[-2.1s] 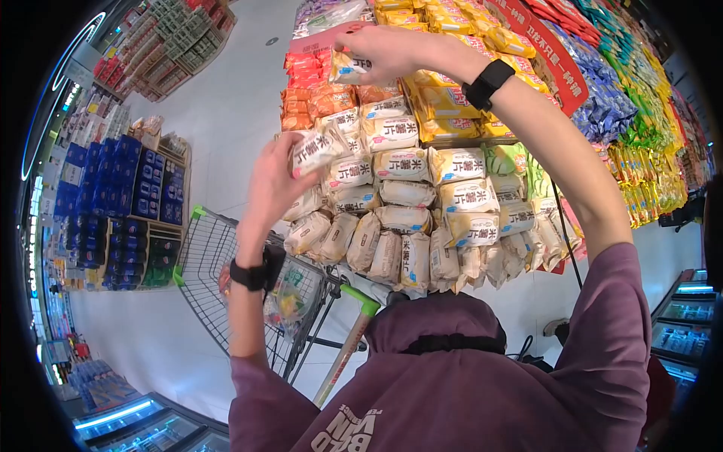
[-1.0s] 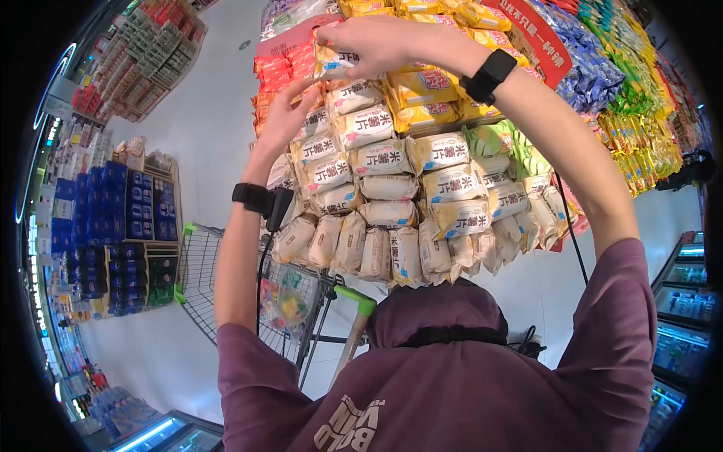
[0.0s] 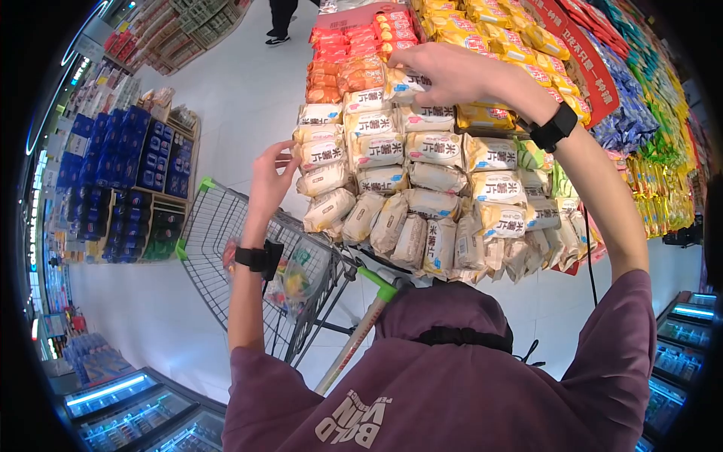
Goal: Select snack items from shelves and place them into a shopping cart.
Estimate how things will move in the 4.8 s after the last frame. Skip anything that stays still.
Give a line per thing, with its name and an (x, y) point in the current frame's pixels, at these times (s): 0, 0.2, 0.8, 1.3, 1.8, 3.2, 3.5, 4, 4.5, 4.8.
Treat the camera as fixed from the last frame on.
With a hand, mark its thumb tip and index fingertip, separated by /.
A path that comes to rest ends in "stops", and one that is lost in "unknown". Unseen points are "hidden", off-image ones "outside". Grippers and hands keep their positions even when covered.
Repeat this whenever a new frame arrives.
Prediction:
white rice chip packet with blue mark: (408, 84) (410, 65) (402, 111) (379, 140) (472, 232) (591, 241) (593, 227) (585, 218) (582, 211) (581, 212)
left hand: (296, 159)/(295, 142) (312, 145)/(307, 130) (378, 108)/(365, 95) (356, 162)/(352, 144) (473, 257)/(458, 223) (582, 265)/(581, 221) (555, 228)/(567, 204) (553, 230)/(563, 207) (567, 236)/(574, 215) (572, 234)/(573, 221)
right hand: (420, 94)/(398, 63) (421, 80)/(401, 41) (413, 124)/(395, 87) (456, 149)/(455, 116) (484, 242)/(480, 203) (591, 255)/(600, 226) (595, 246)/(601, 217) (589, 233)/(594, 206) (589, 223)/(594, 202) (597, 212)/(596, 204)

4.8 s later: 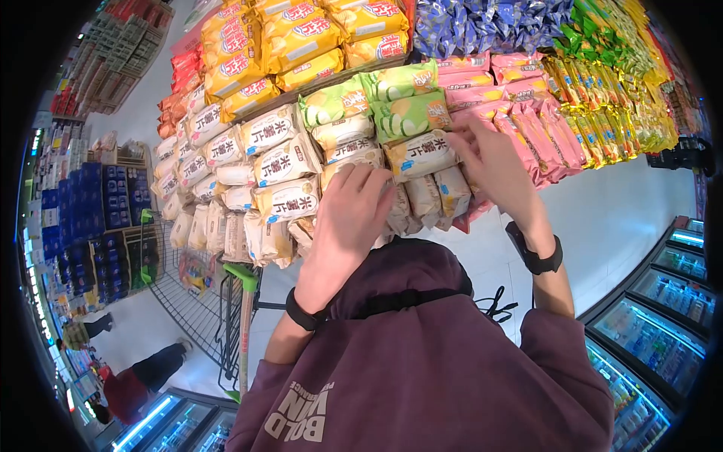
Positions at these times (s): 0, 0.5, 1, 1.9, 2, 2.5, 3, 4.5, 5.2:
white rice chip packet with blue mark: (420, 155) (424, 158) (396, 192) (350, 343) (351, 345) (461, 234) (521, 187) (415, 172) (386, 206)
left hand: (392, 193)/(389, 174) (406, 205)/(401, 190) (371, 212)/(346, 173) (339, 357)/(328, 339) (341, 359)/(328, 341) (413, 271)/(408, 249) (480, 214)/(480, 213) (370, 234)/(383, 230) (342, 264)/(357, 260)
right hand: (448, 147)/(456, 135) (460, 145)/(461, 131) (432, 171)/(431, 131) (356, 316)/(359, 307) (361, 319)/(360, 312) (499, 198)/(499, 192) (545, 153)/(539, 151) (472, 146)/(470, 160) (437, 184)/(430, 202)

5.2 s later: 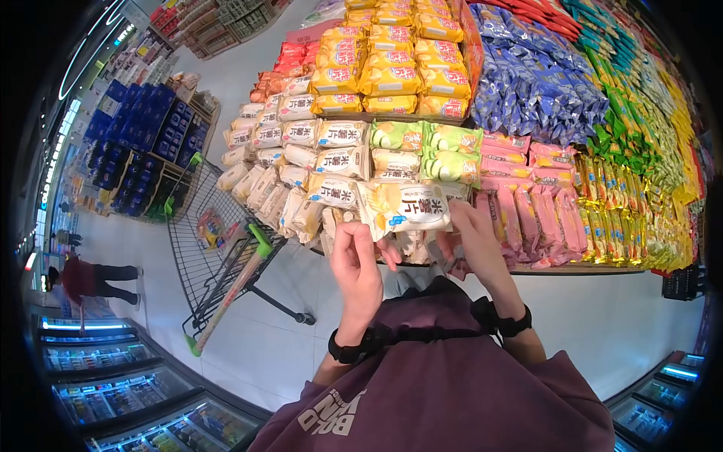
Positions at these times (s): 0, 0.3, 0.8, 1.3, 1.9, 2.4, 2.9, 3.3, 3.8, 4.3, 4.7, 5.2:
white rice chip packet with blue mark: (407, 207) (404, 207) (399, 218) (408, 227) (417, 218) (422, 223) (446, 205) (439, 200) (443, 199) (445, 198) (447, 197) (452, 200)
left hand: (360, 229)/(371, 235) (357, 233)/(365, 241) (348, 222)/(360, 231) (357, 225)/(373, 228) (369, 212)/(388, 214) (379, 212)/(396, 220) (392, 219)/(398, 218) (425, 231)/(433, 210) (437, 240)/(447, 217) (437, 239)/(444, 220) (441, 223)/(447, 204) (437, 214)/(454, 191)
right hand: (448, 208)/(439, 222) (453, 202)/(448, 212) (448, 211)/(447, 216) (454, 199)/(443, 211) (465, 192)/(456, 205) (460, 214)/(471, 192) (451, 226)/(461, 188) (443, 218)/(447, 187) (453, 209)/(453, 190) (460, 207)/(464, 191) (470, 205)/(473, 190) (466, 213)/(467, 197)

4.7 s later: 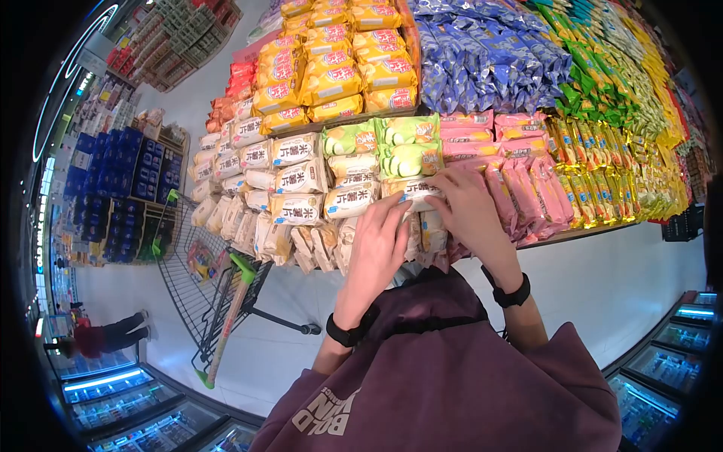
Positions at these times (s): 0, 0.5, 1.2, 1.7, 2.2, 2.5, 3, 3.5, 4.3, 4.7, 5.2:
left hand: (405, 224)/(408, 204) (401, 214)/(414, 188) (406, 208)/(411, 191) (411, 208)/(415, 188) (407, 209)/(412, 193) (409, 208)/(414, 194) (430, 212)/(424, 192) (417, 256)/(415, 246) (297, 381)/(290, 372) (249, 367)/(231, 357) (223, 332)/(221, 332)
right hand: (435, 199)/(434, 181) (432, 207)/(430, 190) (438, 206)/(433, 190) (430, 206)/(426, 188) (437, 204)/(434, 190) (446, 206)/(437, 192) (460, 257)/(449, 236) (465, 304)/(454, 303) (308, 400)/(295, 396) (277, 356)/(254, 347) (255, 302)/(235, 294)

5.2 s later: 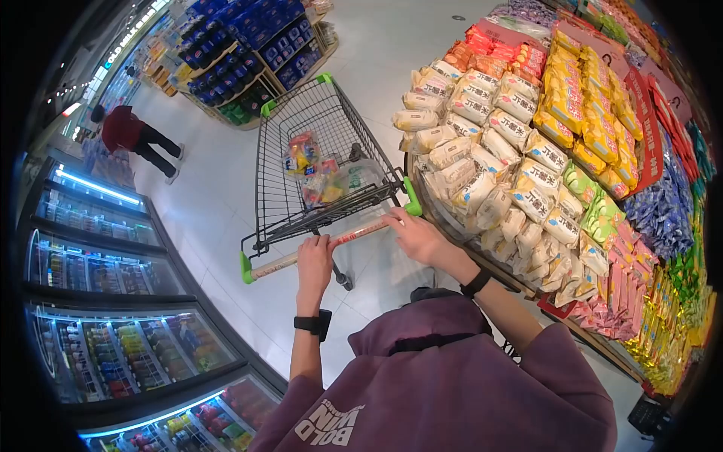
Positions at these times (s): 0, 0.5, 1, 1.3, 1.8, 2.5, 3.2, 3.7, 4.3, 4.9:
shopping cart with green corners: (320, 172) (329, 176) (331, 165) (336, 162) (339, 164) (339, 165) (348, 149) stops
clear plastic bag with green logo: (356, 181) (356, 181) (356, 181) (363, 185) (365, 186) (359, 163) (401, 125) (382, 170) (366, 193) (394, 207)
left hand: (335, 241)/(329, 239) (343, 257)/(335, 257) (333, 205)/(328, 201) (335, 206)/(330, 208) (339, 210)/(334, 210) (325, 186)/(327, 186) (301, 228)/(300, 230) (303, 187)/(308, 191) (295, 259)/(303, 252) (371, 297)/(369, 215)
right hand: (405, 238)/(390, 216) (402, 242)/(401, 232) (401, 240)/(397, 225) (402, 241)/(399, 226) (402, 244)/(400, 230) (402, 244)/(399, 230) (416, 197)/(428, 159) (413, 172)/(416, 165) (433, 210)/(428, 200) (436, 214)/(433, 195)

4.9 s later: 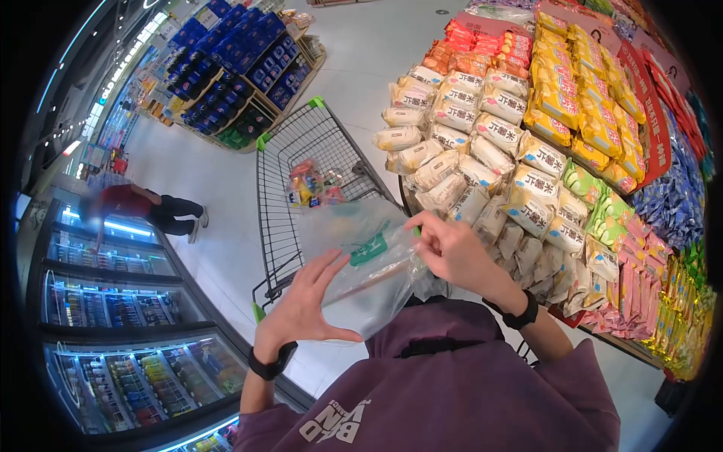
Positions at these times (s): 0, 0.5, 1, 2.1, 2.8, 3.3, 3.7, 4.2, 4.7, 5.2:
clear plastic bag with green logo: (364, 258) (371, 247) (364, 276) (417, 238) (424, 230) (403, 231) (421, 226) (434, 215) (437, 229) (445, 214)
left hand: (360, 337)/(350, 258) (294, 284)/(316, 250) (343, 242)/(338, 222) (329, 210)/(330, 183) (296, 191)/(303, 188) (266, 192)/(297, 171) (307, 194)/(318, 188) (355, 228)/(350, 221) (331, 216)/(342, 213) (356, 257)/(357, 251)
right hand: (419, 249)/(413, 229) (445, 240)/(432, 207) (430, 288)/(417, 284) (501, 191)/(496, 188) (537, 178)/(519, 177) (506, 182)/(499, 183) (528, 170)/(515, 169) (524, 182)/(513, 185) (518, 187)/(511, 183) (526, 181)/(534, 168)

